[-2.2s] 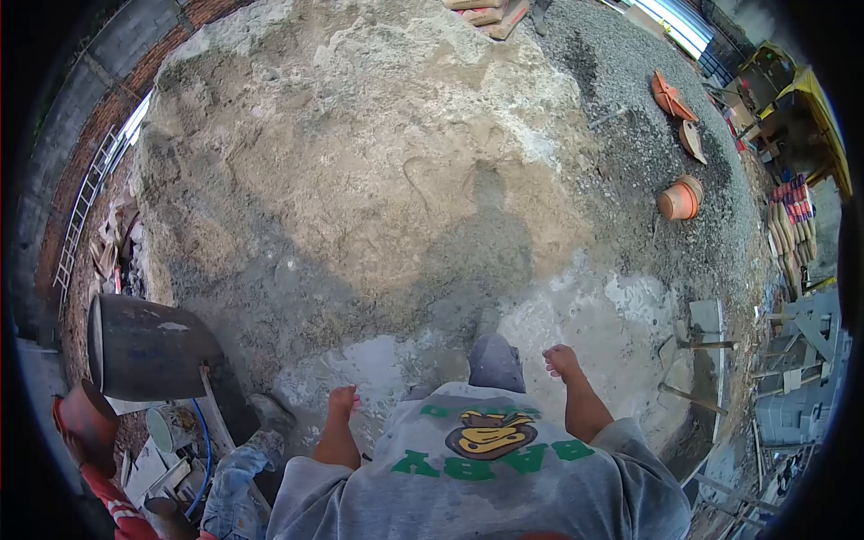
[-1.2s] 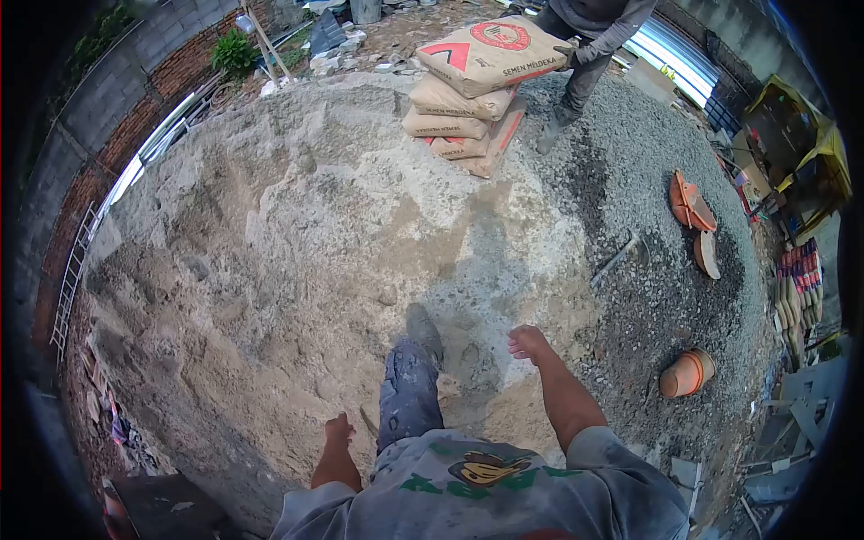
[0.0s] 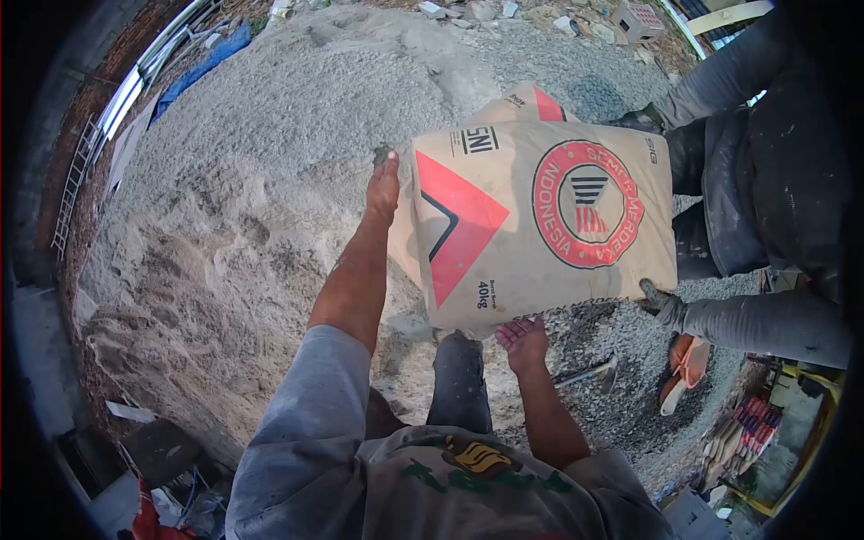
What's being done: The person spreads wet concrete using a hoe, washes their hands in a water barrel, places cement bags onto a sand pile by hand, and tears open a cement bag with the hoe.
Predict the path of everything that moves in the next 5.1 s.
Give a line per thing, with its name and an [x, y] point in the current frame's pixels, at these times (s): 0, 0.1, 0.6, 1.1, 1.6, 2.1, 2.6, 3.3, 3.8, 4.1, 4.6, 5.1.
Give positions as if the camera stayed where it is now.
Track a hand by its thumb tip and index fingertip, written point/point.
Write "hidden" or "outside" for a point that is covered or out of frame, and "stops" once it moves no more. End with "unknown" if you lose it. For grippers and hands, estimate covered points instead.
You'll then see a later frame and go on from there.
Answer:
brown paper cement bag: [540, 223] [542, 223] [543, 229] [539, 214] [406, 378] [228, 426] [196, 430] stops
brown paper cement bag: [524, 107] [524, 107] [524, 107] [524, 107] [524, 107] [524, 107] [524, 107] [524, 107] [504, 208] [496, 203] [526, 148] [477, 289]
left hand: [395, 157]/[393, 167] [414, 134]/[416, 148] [464, 127]/[461, 145] [417, 152]/[431, 167] [265, 345]/[277, 346] [143, 443]/[141, 428] [188, 476]/[196, 470] [298, 273]/[296, 272] [403, 182]/[414, 200] [406, 186]/[424, 202] [418, 197]/[424, 211] [334, 307]/[344, 313]
right hand: [541, 316]/[515, 317] [532, 317]/[500, 318] [511, 315]/[492, 299] [468, 346]/[458, 343] [277, 480]/[282, 457] [129, 447]/[126, 437] [140, 367]/[141, 357] [271, 458]/[277, 458] [533, 328]/[531, 325] [545, 331]/[526, 316] [515, 341]/[515, 324] [334, 437]/[345, 416]

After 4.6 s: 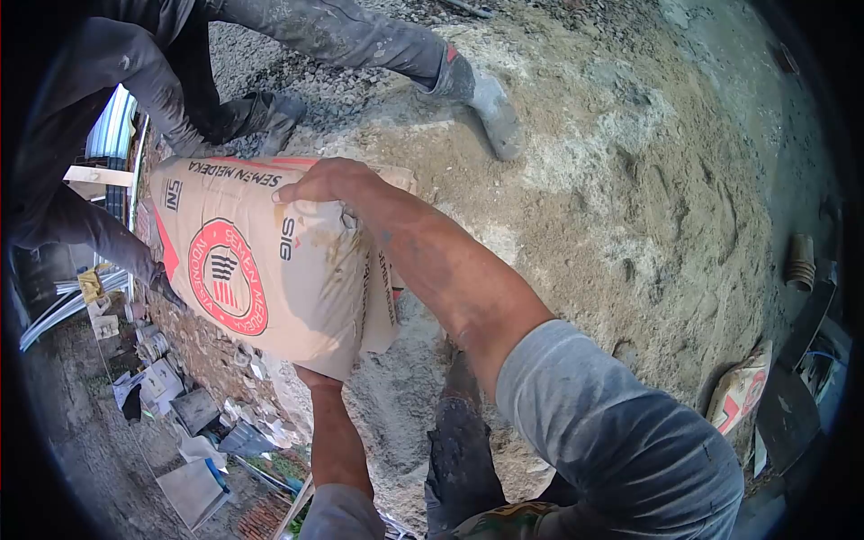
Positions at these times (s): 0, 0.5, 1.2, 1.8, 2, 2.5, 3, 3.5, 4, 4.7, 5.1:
brown paper cement bag: [257, 256] [378, 247] [699, 368] stops
brown paper cement bag: [379, 304] [379, 304] [379, 304] [379, 304] [277, 298] [285, 267] [484, 255] [655, 304] stops
brown paper cement bag: [344, 175] [344, 175] [344, 175] [344, 175] [344, 175] [344, 175] [344, 175] [344, 175] [344, 175] [323, 256] [357, 232]
left hand: [292, 347]/[311, 326] [370, 405]/[399, 377] [771, 430]/[765, 416] [368, 418]/[385, 411] [323, 381]/[341, 371] [304, 350]/[320, 332] [436, 400]/[460, 374] [750, 374]/[736, 359] [504, 400]/[501, 402] [316, 329]/[327, 331] [312, 302]/[324, 293]
right hand: [280, 207]/[300, 195] [582, 337]/[575, 301] [686, 472]/[676, 475] [574, 365]/[595, 310] [336, 292]/[360, 221] [344, 277]/[374, 238] [651, 412]/[654, 379] [678, 420]/[668, 414] [685, 367]/[690, 367] [358, 249]/[365, 220] [466, 294]/[475, 272]

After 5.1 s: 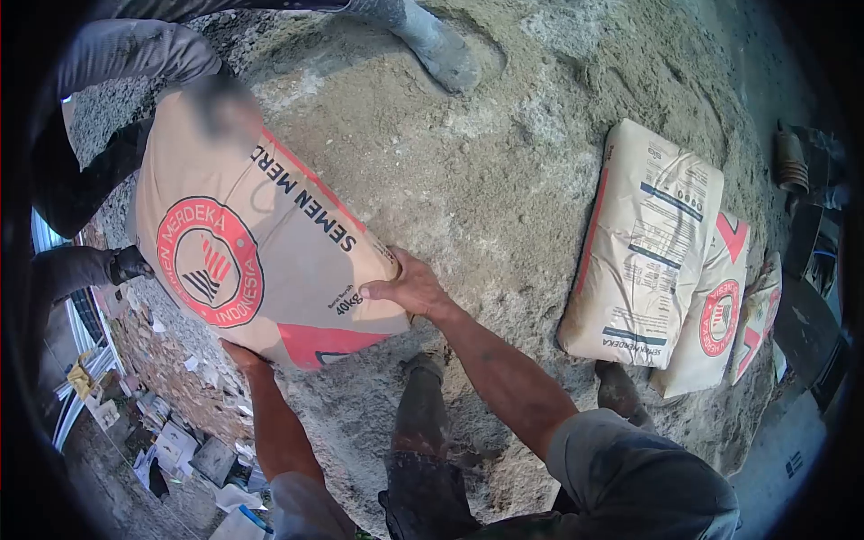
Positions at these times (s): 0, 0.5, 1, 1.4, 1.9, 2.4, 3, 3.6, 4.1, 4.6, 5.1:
brown paper cement bag: [263, 243] [344, 195] [561, 146] stops
left hand: [219, 342]/[235, 326] [289, 322]/[298, 304] [675, 273]/[650, 252] [789, 322]/[788, 290] unknown
right hand: [366, 294]/[384, 258] [532, 337]/[531, 296] [676, 339]/[663, 330] [743, 403]/[740, 399] [758, 435]/[754, 428] [815, 363]/[808, 362] [842, 254]/[839, 256] unknown

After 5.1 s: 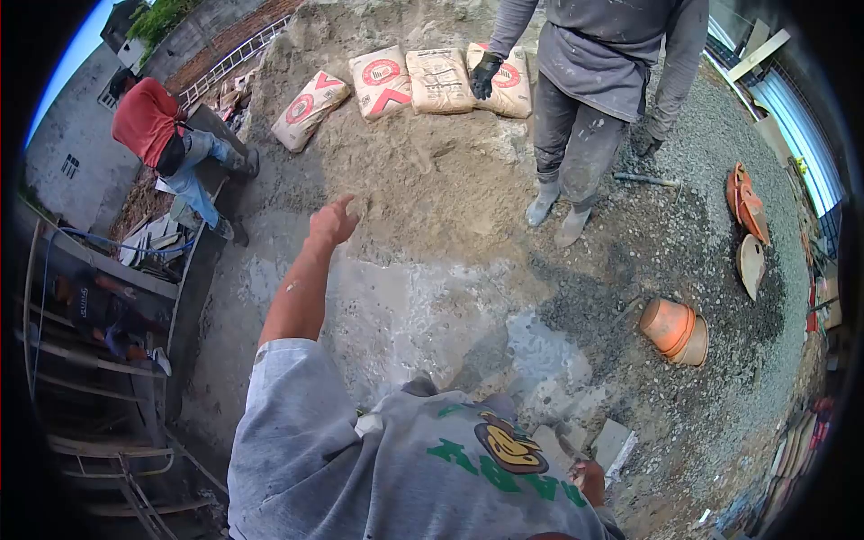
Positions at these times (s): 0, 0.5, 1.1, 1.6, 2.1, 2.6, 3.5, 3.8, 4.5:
hoe with wooden handle: [567, 448] [526, 392] [476, 293] [448, 244] [447, 263] [414, 268] [320, 127] [293, 149] [300, 179]
left hand: [356, 219]/[353, 201] [245, 329]/[241, 330] [258, 362]/[264, 371] [293, 281]/[289, 278] [239, 214]/[233, 212] [252, 214]/[255, 218] [245, 137]/[250, 146] [254, 132]/[261, 141] [244, 188]/[248, 189]
right hand: [580, 463]/[579, 463] [535, 411]/[537, 413] [471, 288]/[476, 292] [449, 243]/[459, 243] [418, 256]/[431, 259] [381, 248]/[384, 250] [298, 115]/[301, 124] [269, 142]/[270, 150] [292, 153]/[293, 154]

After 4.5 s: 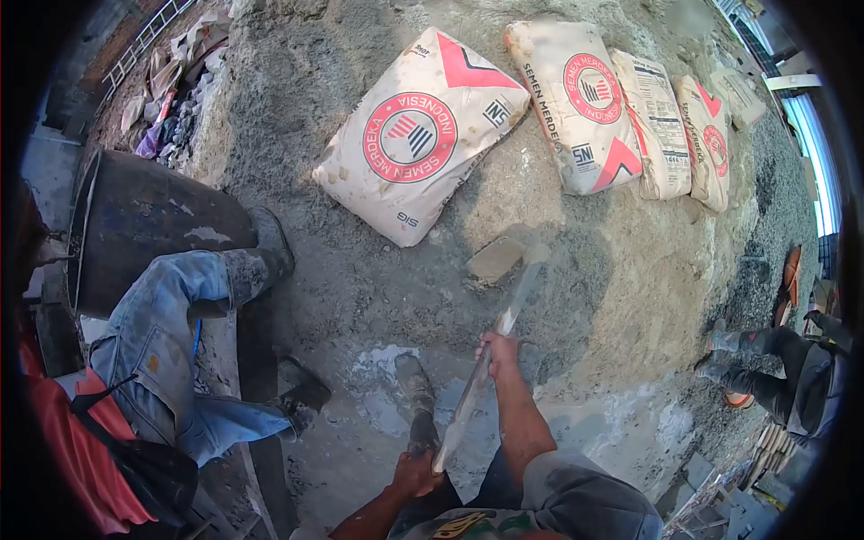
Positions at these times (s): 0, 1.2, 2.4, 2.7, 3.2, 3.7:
hoe with wooden handle: [489, 354] [533, 147] [510, 331] [514, 254] [516, 337] [675, 169]
left hand: [448, 475]/[439, 457] [597, 289]/[580, 283] [541, 445]/[532, 432] [512, 388]/[505, 379] [539, 460]/[526, 454] [649, 310]/[635, 299]
right hand: [490, 330]/[491, 331] [512, 129]/[512, 129] [488, 325]/[489, 322] [486, 253]/[488, 251] [508, 348]/[510, 342] [669, 148]/[668, 154]

